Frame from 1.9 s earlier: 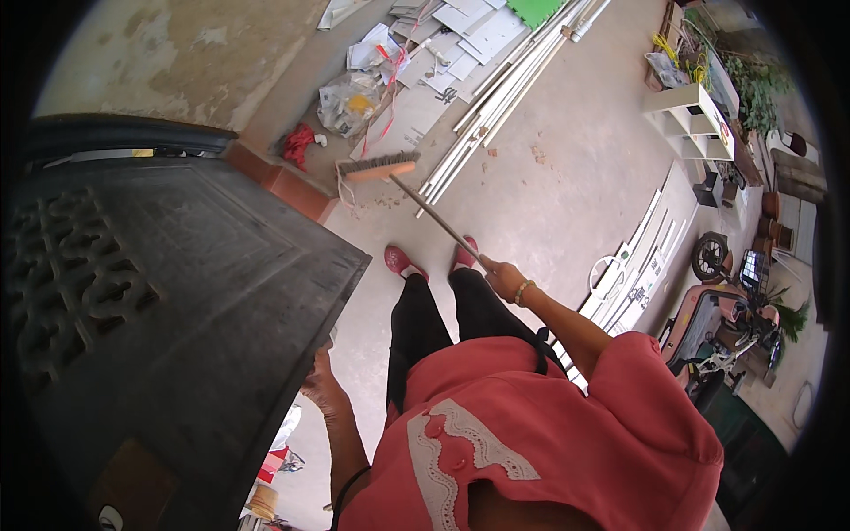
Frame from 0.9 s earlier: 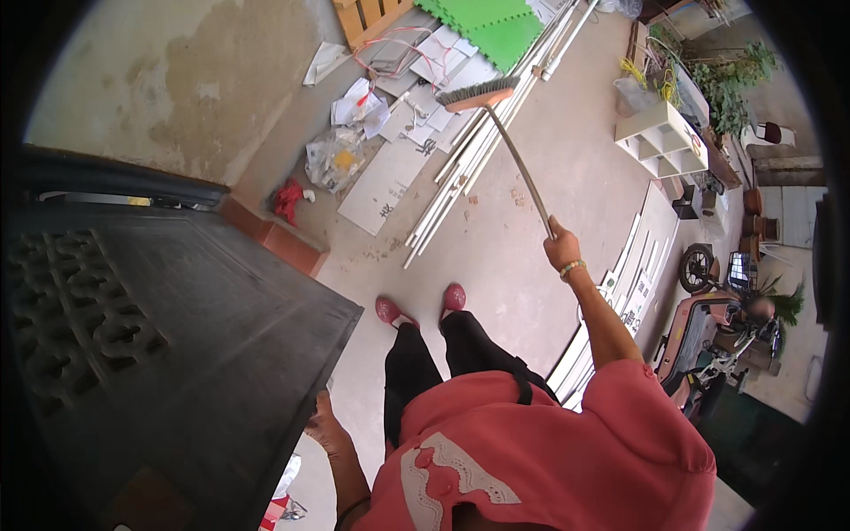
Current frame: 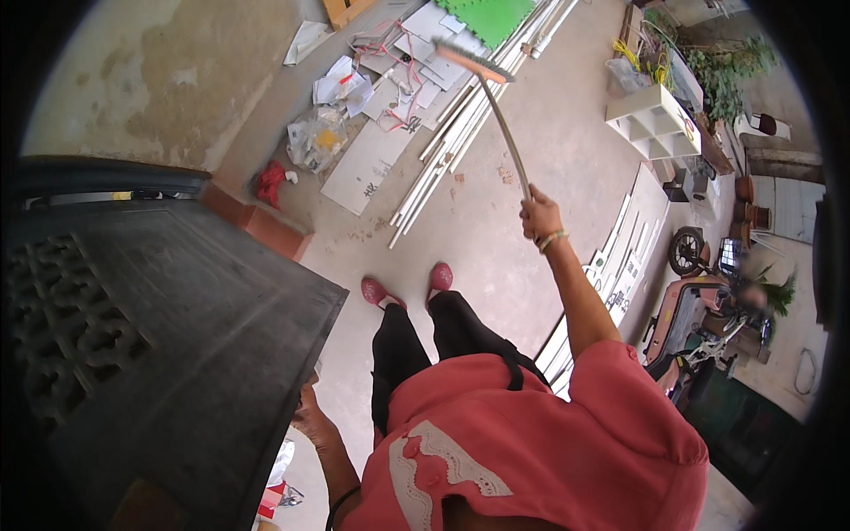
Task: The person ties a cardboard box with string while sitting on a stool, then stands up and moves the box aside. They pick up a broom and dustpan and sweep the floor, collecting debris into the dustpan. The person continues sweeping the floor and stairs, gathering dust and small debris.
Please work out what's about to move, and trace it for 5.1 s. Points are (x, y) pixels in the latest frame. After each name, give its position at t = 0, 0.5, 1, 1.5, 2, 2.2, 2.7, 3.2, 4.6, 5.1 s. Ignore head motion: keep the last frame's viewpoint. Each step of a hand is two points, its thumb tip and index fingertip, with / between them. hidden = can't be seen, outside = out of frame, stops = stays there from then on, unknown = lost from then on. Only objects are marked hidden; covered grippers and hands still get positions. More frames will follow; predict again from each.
broom with orange head and grey bristles: (502, 122) (504, 157) (486, 234) (542, 175) (523, 259) (538, 265) (571, 224) (528, 317) (578, 315) (634, 254)
left hand: (284, 399)/(281, 386) (290, 401)/(283, 378) (289, 384)/(271, 384) (291, 383)/(270, 387) (294, 375)/(267, 378) (292, 376)/(269, 386) (279, 376)/(258, 376) (288, 365)/(266, 365) (440, 389)/(432, 384) (447, 412)/(433, 408)
right hand: (526, 206)/(525, 189) (524, 233)/(525, 216) (530, 301)/(525, 285) (561, 240)/(558, 235) (555, 328)/(551, 315) (569, 340)/(567, 326) (557, 276)/(558, 266) (522, 397)/(528, 380) (578, 373)/(575, 360) (610, 288)/(607, 287)

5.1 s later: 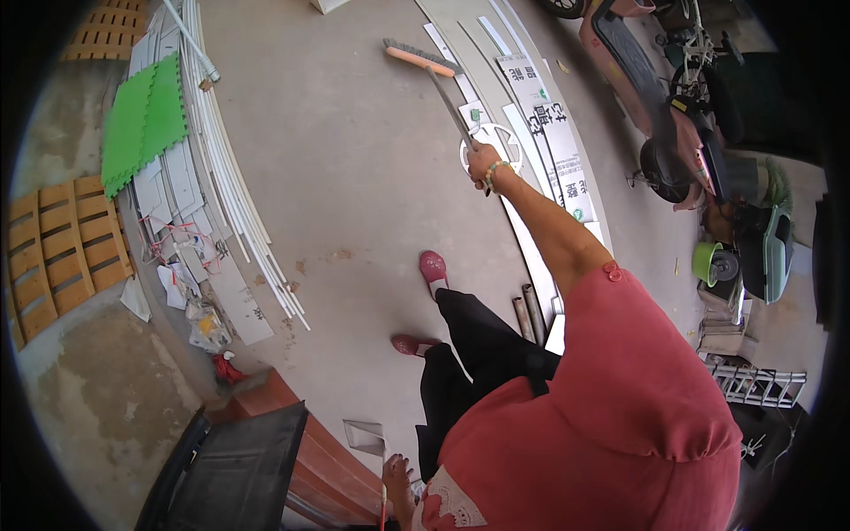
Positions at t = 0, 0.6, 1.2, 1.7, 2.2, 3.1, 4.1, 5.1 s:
broom with orange head and grey bristles: (445, 98) (377, 114) (415, 298) (489, 294) (523, 333) (347, 307) (278, 339) (257, 371)
left hand: (403, 461)/(399, 458) (406, 458)/(401, 453) (379, 460)/(379, 453) (361, 472)/(360, 466) (388, 471)/(386, 466) (400, 488)/(395, 481) (385, 493)/(382, 487) (411, 495)/(410, 490)
right hand: (465, 166)/(461, 169) (420, 179)/(417, 167) (482, 349)/(470, 329) (474, 357)/(476, 346) (536, 385)/(534, 367) (403, 345)/(398, 336) (336, 368)/(327, 355) (310, 385)/(310, 381)

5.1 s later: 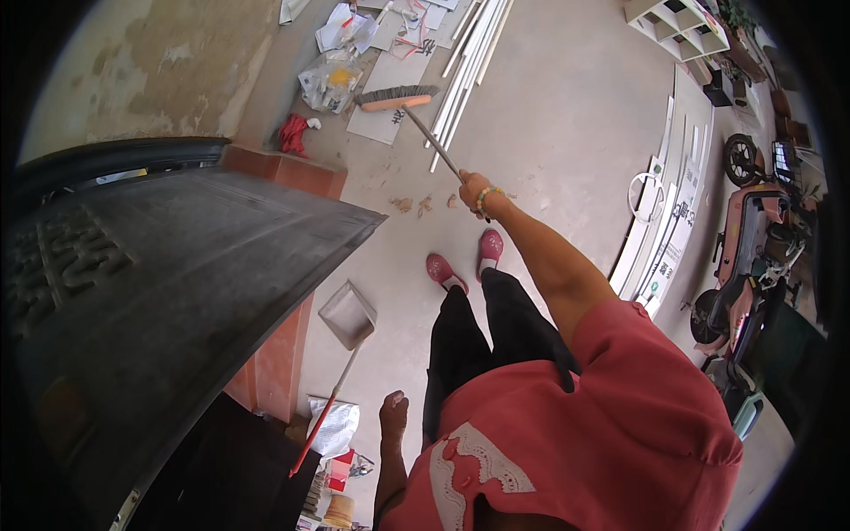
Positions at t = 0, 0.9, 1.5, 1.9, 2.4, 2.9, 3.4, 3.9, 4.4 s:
broom with orange head and grey bristles: (425, 133) (400, 132) (443, 180) (410, 159) (452, 195) (417, 183) (470, 252) (534, 197) (544, 278)
left hand: (405, 400)/(401, 394) (416, 407)/(413, 401) (419, 400)/(416, 394) (414, 403)/(411, 397) (413, 398)/(410, 391) (405, 400)/(402, 393) (388, 384)/(386, 375) (367, 374)/(365, 367) (394, 384)/(393, 376)
right hand: (467, 194)/(465, 192) (434, 189)/(433, 184) (533, 219)/(516, 203) (468, 213)/(464, 204) (544, 248)/(528, 229) (474, 244)/(466, 231) (545, 341)/(541, 319) (538, 268)/(538, 257) (564, 360)/(565, 342)

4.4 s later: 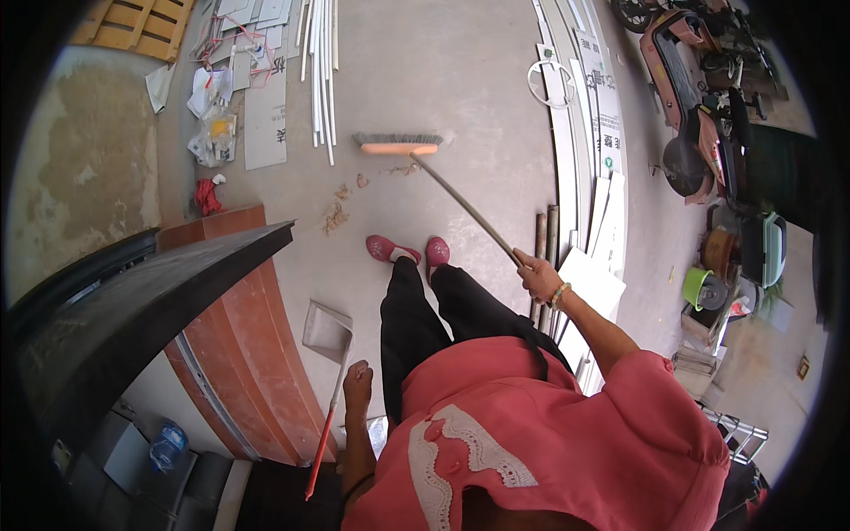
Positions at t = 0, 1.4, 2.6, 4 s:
broom with orange head and grey bristles: (454, 195) (469, 179) (384, 243) (361, 263)
grey dustpan with long red handle: (328, 332) (329, 332) (336, 283) (339, 292)
left hand: (367, 370)/(365, 364) (312, 441)/(315, 443) (284, 394)/(289, 392) (314, 427)/(317, 427)
right hand: (521, 268)/(514, 250) (490, 230)/(488, 228) (427, 303)/(422, 292) (440, 296)/(433, 281)

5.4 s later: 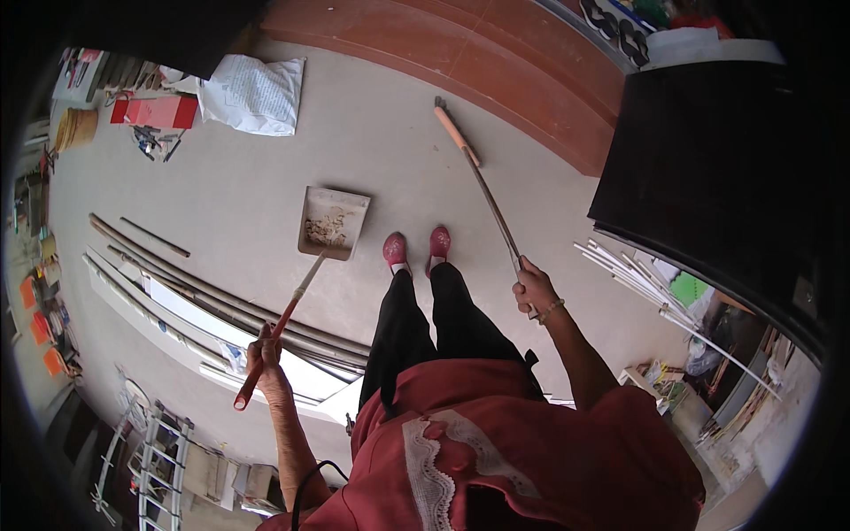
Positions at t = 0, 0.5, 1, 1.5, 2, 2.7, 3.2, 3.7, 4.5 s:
broom with orange head and grey bristles: (487, 194) (430, 200) (392, 220) (273, 288) (191, 225) (92, 208) (66, 202) (55, 185) (42, 182)
grey dustpan with long red handle: (332, 223) (289, 277) (271, 291) (220, 333) (146, 331) (96, 304) (63, 274) (49, 257) (36, 248)
left hand: (266, 342)/(271, 344) (275, 397)/(283, 396) (284, 357)/(286, 355) (238, 389)/(241, 383) (177, 408)/(180, 407) (112, 374)/(115, 375) (73, 337)/(76, 338) (52, 312)/(55, 313) (37, 287)/(40, 286)
right hand: (518, 270)/(514, 256) (498, 257)/(492, 241) (421, 275)/(417, 267) (357, 319)/(346, 298) (231, 242)/(227, 237) (100, 199)/(102, 199) (68, 200)/(70, 198) (55, 175)/(57, 176) (40, 174)/(41, 173)

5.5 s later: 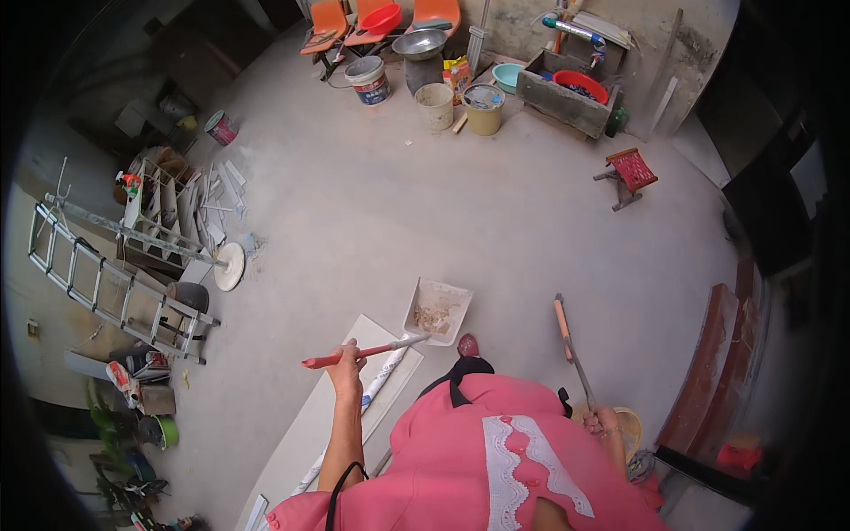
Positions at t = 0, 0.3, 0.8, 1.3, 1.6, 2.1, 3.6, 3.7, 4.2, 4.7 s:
broom with orange head and grey bristles: (578, 366) (562, 313) (537, 204) (529, 118) (505, 125) (459, 144) (444, 158) (429, 152) (449, 156) (394, 160)
grey dustpan with long red handle: (437, 312) (422, 253) (426, 179) (437, 129) (432, 123) (417, 117) (390, 124) (390, 124) (368, 123) (369, 129)
left hand: (353, 350)/(355, 352) (337, 294)/(340, 297) (350, 200)/(350, 206) (379, 134)/(379, 140) (394, 123)/(394, 129) (384, 124)/(385, 130) (361, 127)/(361, 131) (364, 127)/(365, 132) (339, 125)/(338, 129) (337, 127)/(336, 132)
right hand: (591, 411)/(591, 409) (579, 356)/(582, 357) (554, 238)/(556, 236) (538, 134)/(539, 134) (509, 145)/(507, 145) (484, 156)/(486, 163) (433, 178)/(433, 178) (417, 174)/(419, 174) (433, 177)/(437, 178) (394, 177)/(405, 184)

